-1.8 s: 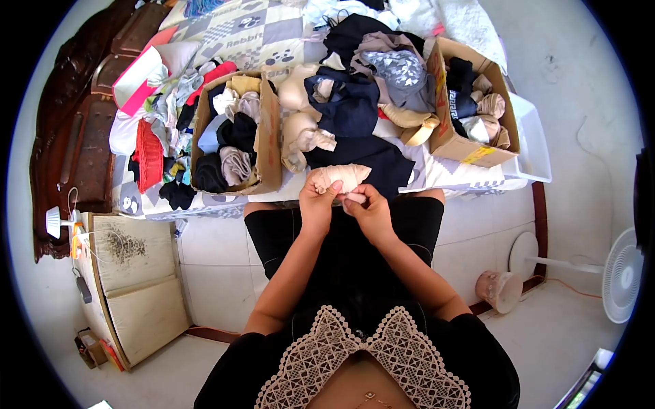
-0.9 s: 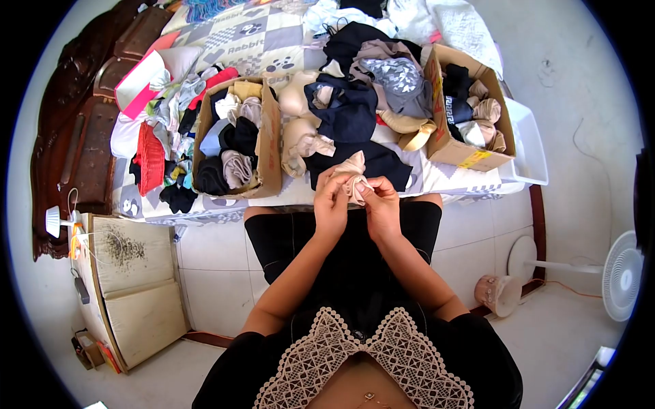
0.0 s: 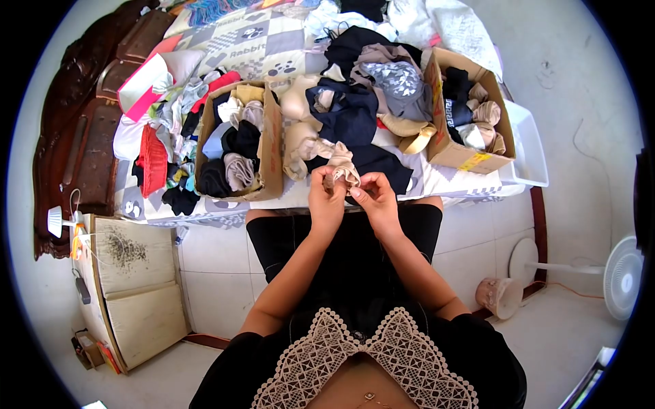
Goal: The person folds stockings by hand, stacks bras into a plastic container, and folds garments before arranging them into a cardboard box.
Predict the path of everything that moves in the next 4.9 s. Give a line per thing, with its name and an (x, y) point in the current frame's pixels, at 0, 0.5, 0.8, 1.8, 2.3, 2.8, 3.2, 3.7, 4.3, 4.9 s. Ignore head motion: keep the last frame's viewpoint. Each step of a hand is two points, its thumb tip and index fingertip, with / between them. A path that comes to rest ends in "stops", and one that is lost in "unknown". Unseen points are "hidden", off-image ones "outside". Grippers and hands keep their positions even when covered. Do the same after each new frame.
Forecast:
beige stocking: (343, 169) (346, 172) (353, 176) (350, 182) (382, 181) (499, 103) (476, 113) stops
navy bra: (346, 112) (346, 112) (346, 112) (346, 112) (346, 112) (346, 112) (346, 112) (346, 111) (345, 150) (372, 156)
left hand: (339, 177)/(334, 171) (344, 182)/(338, 175) (349, 189)/(342, 180) (341, 184)/(354, 170) (373, 199)/(368, 176) (363, 198)/(362, 184) (365, 199)/(364, 190) (352, 189)/(353, 184) (316, 148)/(342, 139) (324, 170)/(329, 173)
right hand: (351, 190)/(359, 181) (368, 180)/(365, 176) (371, 178)/(369, 178) (365, 174)/(358, 171) (377, 182)/(385, 165) (492, 102)/(511, 101) (460, 113)/(468, 114) (367, 122)/(374, 116) (380, 158)/(371, 138) (420, 123)/(399, 117)

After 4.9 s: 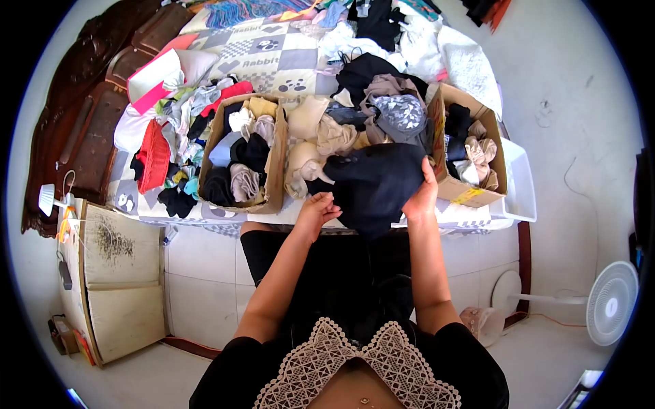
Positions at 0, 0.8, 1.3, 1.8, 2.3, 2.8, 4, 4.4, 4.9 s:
navy bra: (377, 184) (358, 187) (374, 192) (372, 178) (367, 186) (358, 193) (372, 196) (385, 196) (429, 177)
white plastic container: (518, 182) (518, 182) (518, 182) (518, 182) (518, 182) (518, 182) (515, 201) (543, 196) (494, 156)
left hand: (329, 193)/(333, 196) (322, 164)/(330, 148) (345, 183)/(343, 176) (351, 138)/(348, 128) (343, 214)/(340, 221) (335, 205)/(348, 203) (359, 215)/(364, 202) (370, 212)/(378, 196) (409, 193)/(421, 173)
right hand: (425, 158)/(406, 150) (422, 154)/(403, 159) (408, 198)/(440, 163) (410, 173)/(413, 175) (400, 178)/(404, 177) (363, 242)/(357, 225) (495, 227)/(499, 229) (530, 241)/(535, 245) (525, 211)/(527, 199)

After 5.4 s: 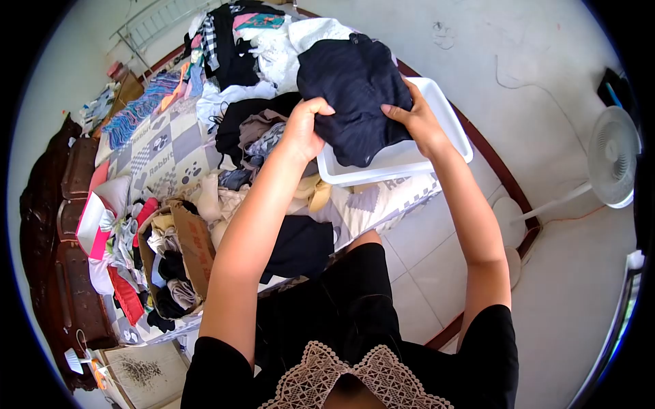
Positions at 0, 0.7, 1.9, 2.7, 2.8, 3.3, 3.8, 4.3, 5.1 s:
navy bra: (354, 98) (362, 130) (358, 133) stops
black garment: (301, 246) (301, 246) (252, 253) (271, 255) (277, 255) (261, 267) (276, 258) (276, 261) (255, 278)
white plastic container: (407, 138) (388, 124) (393, 122) stops
left hand: (330, 108)/(337, 95) (344, 159)/(319, 144) (219, 253)/(218, 250) (245, 282)/(236, 257) (247, 274)/(245, 258) (213, 264)/(233, 258) (246, 273)/(259, 266) (255, 265)/(271, 262) (231, 268)/(241, 262)
right hand: (383, 107)/(396, 83) (347, 149)/(344, 135) (296, 232)/(300, 198) (300, 204)/(297, 204) (306, 204)/(306, 204) (296, 200)/(299, 207) (306, 226)/(311, 227) (291, 249)/(304, 250) (282, 295)/(279, 265)

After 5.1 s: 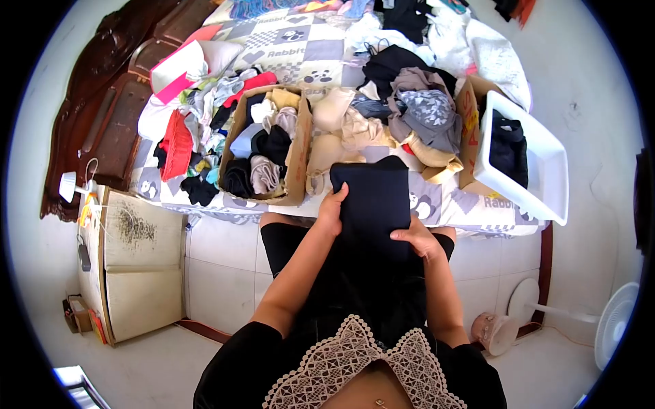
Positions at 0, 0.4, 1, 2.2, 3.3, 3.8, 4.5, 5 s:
black garment: (372, 204) (373, 199) (345, 190) (252, 60) (263, 106) stops
left hand: (348, 181)/(353, 182) (344, 193)/(359, 198) (333, 207)/(328, 180) (264, 138)/(263, 121) (265, 122)/(262, 121) (260, 118)/(257, 118) (323, 163)/(328, 158) (347, 156)/(342, 156)
right hand: (391, 235)/(391, 206) (386, 230)/(390, 209) (338, 191)/(364, 145) (259, 60)/(267, 41) (263, 118)/(264, 109) (312, 111)/(308, 106) (347, 173)/(356, 157) (384, 184)/(386, 189)

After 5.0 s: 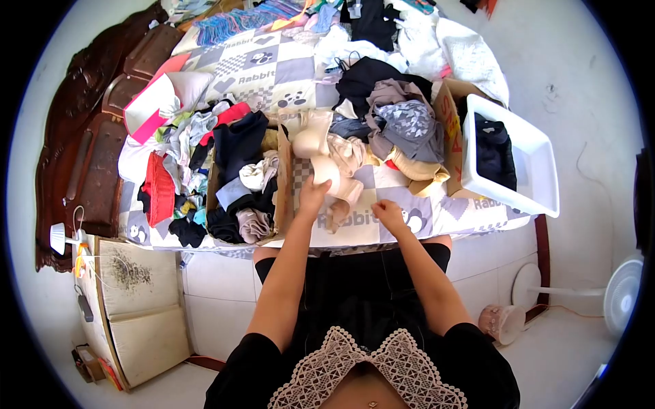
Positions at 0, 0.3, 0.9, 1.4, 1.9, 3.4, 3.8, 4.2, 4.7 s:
beige bra: (321, 161) (347, 207) (351, 216) (390, 209) (398, 191) (514, 172) stops
gray patterned bra: (409, 126) (409, 126) (409, 126) (409, 126) (409, 126) (409, 126) (409, 126) (410, 124) (403, 152)
left hand: (332, 184)/(326, 183) (335, 231)/(336, 215) (337, 226)/(323, 189) (361, 251)/(366, 210) (386, 224)/(381, 202) (495, 192)/(503, 184) (480, 182)/(483, 167) (409, 140)/(405, 149) (381, 189)/(392, 161)
right hand: (373, 205)/(375, 209) (373, 170)/(347, 181) (355, 247)/(353, 231) (428, 172)/(425, 169) (415, 233)/(414, 195) (507, 182)/(503, 166) (526, 166)/(524, 154) (450, 222)/(448, 214) (434, 201)/(404, 198)

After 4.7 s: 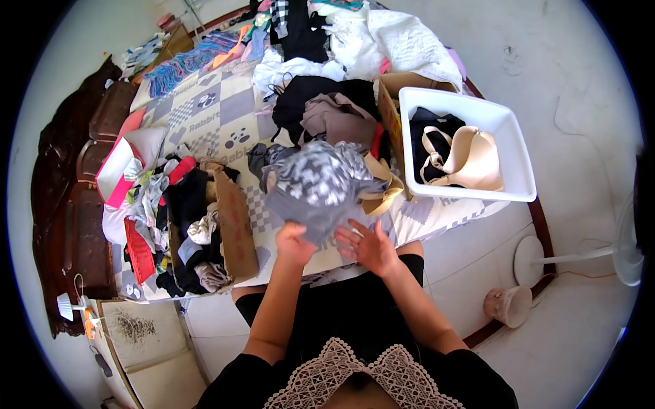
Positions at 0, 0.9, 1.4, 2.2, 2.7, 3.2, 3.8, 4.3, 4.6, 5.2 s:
gray patterned bra: (317, 184) (297, 266) (299, 273) (484, 159) (501, 141) (484, 138) (490, 138) stops
yellow bra: (381, 184) (381, 184) (381, 184) (381, 184) (381, 184) (381, 184) (381, 184) (382, 186) (375, 197) (341, 255)
left hand: (300, 229)/(312, 195) (284, 250)/(303, 236) (273, 246)/(298, 234) (385, 174)/(408, 177) (502, 147)/(516, 120) (478, 146)/(489, 141) (351, 121)/(352, 115) (357, 192)/(349, 174) (363, 202)/(360, 188) (307, 236)/(314, 216)
right hand: (375, 220)/(345, 223) (301, 273)/(284, 271) (354, 250)/(366, 215) (526, 168)/(517, 155) (505, 134)/(501, 131) (487, 148)/(483, 145) (498, 165)/(497, 155) (405, 224)/(402, 219) (377, 236)/(396, 204) (391, 209)/(358, 202)

